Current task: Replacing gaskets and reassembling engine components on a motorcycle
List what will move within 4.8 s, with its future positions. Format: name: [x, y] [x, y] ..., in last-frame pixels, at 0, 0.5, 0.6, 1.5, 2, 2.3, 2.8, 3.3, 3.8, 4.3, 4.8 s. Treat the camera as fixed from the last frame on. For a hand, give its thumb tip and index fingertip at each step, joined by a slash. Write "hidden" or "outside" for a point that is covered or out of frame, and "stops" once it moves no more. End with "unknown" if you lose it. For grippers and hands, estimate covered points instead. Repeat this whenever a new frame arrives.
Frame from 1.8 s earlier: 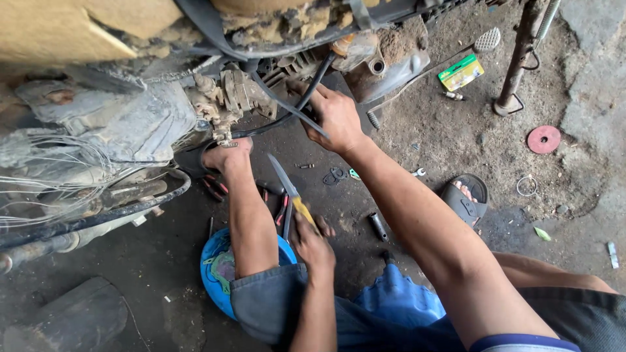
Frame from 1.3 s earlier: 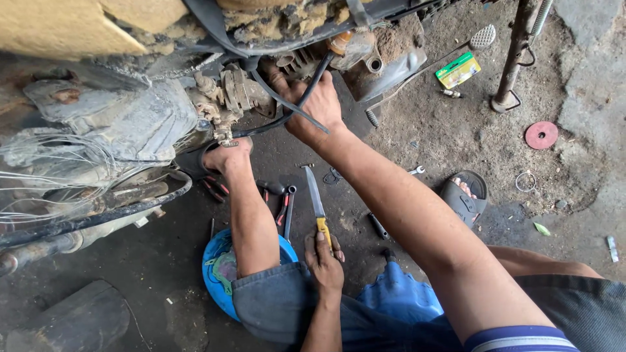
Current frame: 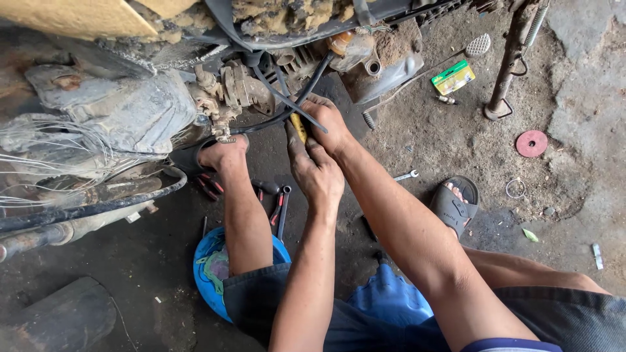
yellow-handled knife: [291, 110] [289, 102] [290, 107] [286, 276] [259, 201] [251, 168] [251, 157] [253, 157] [257, 152] [259, 150] [265, 148]
left hand: [307, 136]/[289, 117] [305, 113]/[295, 97] [302, 125]/[293, 111] [289, 289]/[300, 288] [263, 217]/[250, 208] [255, 178]/[240, 163] [256, 167]/[237, 156] [259, 165]/[237, 162] [260, 158]/[250, 145] [264, 157]/[244, 167] [265, 155]/[252, 145]
right hand: [290, 103]/[287, 111] [279, 85]/[283, 92] [287, 94]/[286, 102] [272, 85]/[264, 86] [274, 122]/[262, 115] [283, 126]/[262, 102] [302, 105]/[265, 99] [303, 107]/[267, 103] [290, 94]/[267, 110] [312, 102]/[262, 105] [304, 99]/[269, 115]

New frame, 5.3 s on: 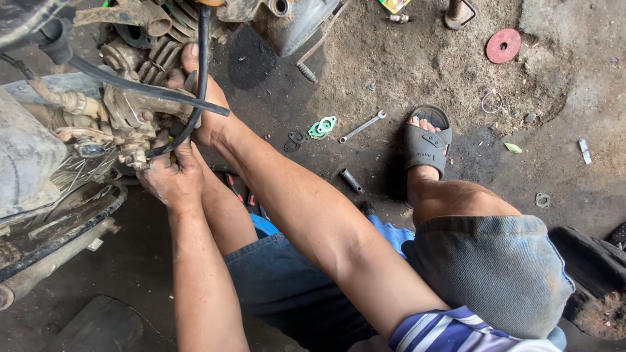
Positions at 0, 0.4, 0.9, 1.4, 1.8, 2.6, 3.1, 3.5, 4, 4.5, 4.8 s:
yellow-handled knife: [177, 150] [180, 138] [172, 149] [171, 134] [174, 145] [174, 132] [182, 133] [182, 125] [173, 211] [158, 199] [148, 208]
dirty carburetor with intake pipe and fuel hose: [131, 117] [131, 117] [131, 117] [131, 117] [131, 117] [131, 117] [149, 115] [152, 103] [203, 125] [205, 162] [194, 169]
left hand: [179, 131]/[173, 132] [185, 144]/[172, 142] [182, 145]/[172, 125] [178, 137]/[161, 132] [186, 139]/[164, 133] [186, 135]/[170, 135] [195, 123]/[176, 127] [196, 122]/[180, 127] [191, 190]/[205, 187] [139, 192]/[195, 161] [133, 193]/[169, 151]
right hand: [188, 43]/[180, 80] [238, 56]/[160, 78] [230, 50]/[175, 80] [232, 45]/[182, 82] [213, 101]/[173, 77] [217, 80]/[179, 74] [224, 73]/[199, 80] [203, 67]/[189, 68] [220, 61]/[226, 88] [234, 95]/[221, 115] [247, 111]/[241, 117]

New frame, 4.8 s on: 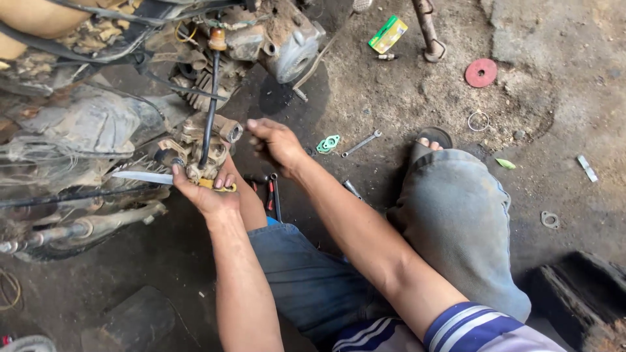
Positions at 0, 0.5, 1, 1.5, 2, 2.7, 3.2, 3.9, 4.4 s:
yellow-handled knife: [174, 180] [163, 190] [166, 195] [216, 176] [210, 162] [204, 155] [212, 156] [200, 156] [213, 156]
dirty carburetor with intake pipe and fuel hose: [202, 153] [193, 155] [198, 155] [200, 160] [195, 159] [189, 157] [190, 157] [186, 157] [191, 155]
left hand: [166, 167]/[194, 146] [158, 175]/[193, 164] [162, 195]/[194, 188] [209, 190]/[227, 197] [210, 178]/[229, 186] [212, 171]/[217, 167] [217, 169]/[225, 166] [211, 175]/[217, 172] [217, 170]/[222, 165]
right hand: [247, 123]/[245, 128] [213, 158]/[208, 110] [206, 155]/[202, 119] [225, 182]/[217, 132] [203, 177]/[208, 126] [198, 165]/[202, 137] [202, 165]/[200, 129] [203, 161]/[194, 125] [202, 167]/[191, 129]

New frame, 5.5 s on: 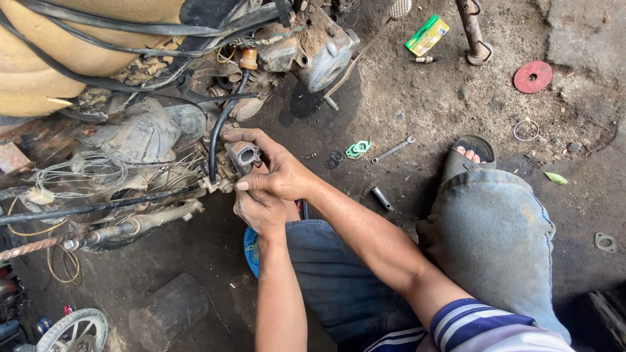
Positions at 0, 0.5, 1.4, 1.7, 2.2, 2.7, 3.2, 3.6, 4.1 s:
yellow-handled knife: [241, 169] [255, 157] [233, 169] [239, 168] [237, 168] [249, 157] [244, 162] [246, 157] [249, 152]
dirty carburetor with intake pipe and fuel hose: [224, 164] [231, 160] [217, 165] [219, 164] [219, 165] [226, 161] [225, 164] [229, 157] [230, 151]
left hand: [249, 181]/[257, 180] [259, 176]/[256, 175] [243, 181]/[246, 178] [251, 177]/[251, 178] [248, 180]/[253, 177] [257, 172]/[262, 173] [250, 174]/[256, 173] [251, 174]/[253, 172] [271, 177]/[253, 177]
right hand: [235, 186]/[228, 135] [241, 168]/[232, 137] [220, 186]/[224, 124] [221, 180]/[224, 133] [226, 186]/[224, 133] [235, 170]/[228, 139] [230, 175]/[233, 126] [233, 169]/[245, 154] [237, 161]/[244, 146]

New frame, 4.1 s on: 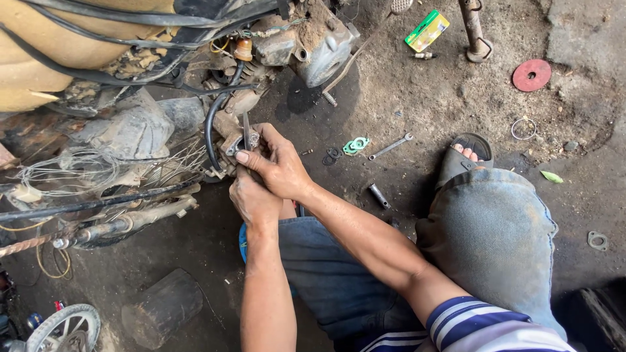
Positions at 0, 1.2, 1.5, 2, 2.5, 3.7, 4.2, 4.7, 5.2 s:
yellow-handled knife: [247, 145] [262, 141] [253, 154] [260, 137] [267, 125] [263, 133] stops
dirty carburetor with intake pipe and fuel hose: [229, 143] [252, 116] [255, 120] [252, 120] [250, 124] [258, 108] [254, 113] [255, 112] [251, 119]
left hand: [271, 171]/[252, 171] [255, 156]/[239, 125] [249, 166]/[272, 183] [261, 160]/[268, 165] [261, 155]/[271, 160] [261, 148]/[282, 169] [265, 147]/[279, 155] [261, 147]/[269, 150] [265, 150]/[276, 152]
right hand: [237, 154]/[244, 138] [261, 145]/[262, 124] [269, 148]/[263, 121] [258, 142]/[261, 130] [264, 131]/[259, 134] [254, 139]/[251, 112] [258, 132]/[256, 115] stops

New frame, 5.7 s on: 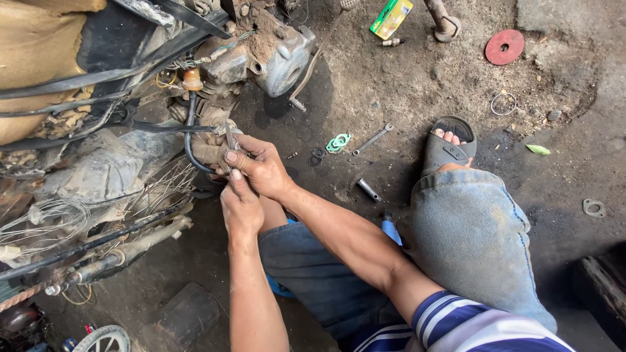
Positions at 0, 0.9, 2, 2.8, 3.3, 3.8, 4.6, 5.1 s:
yellow-handled knife: [232, 146] [234, 148] [222, 163] [211, 200] [204, 188] [210, 171] [212, 169] [212, 179]
left hand: [231, 164]/[250, 173] [231, 168]/[250, 182] [230, 177]/[235, 177] [215, 216]/[171, 191] [205, 205]/[180, 165] [214, 194]/[188, 160] [213, 189]/[193, 157] [219, 192]/[185, 164]
right hand: [220, 153]/[219, 142] [226, 156]/[217, 145] [218, 172]/[209, 143] [226, 187]/[211, 147] [215, 173]/[202, 148] [216, 162]/[213, 156] [215, 164]/[212, 157] [216, 175]/[208, 153]

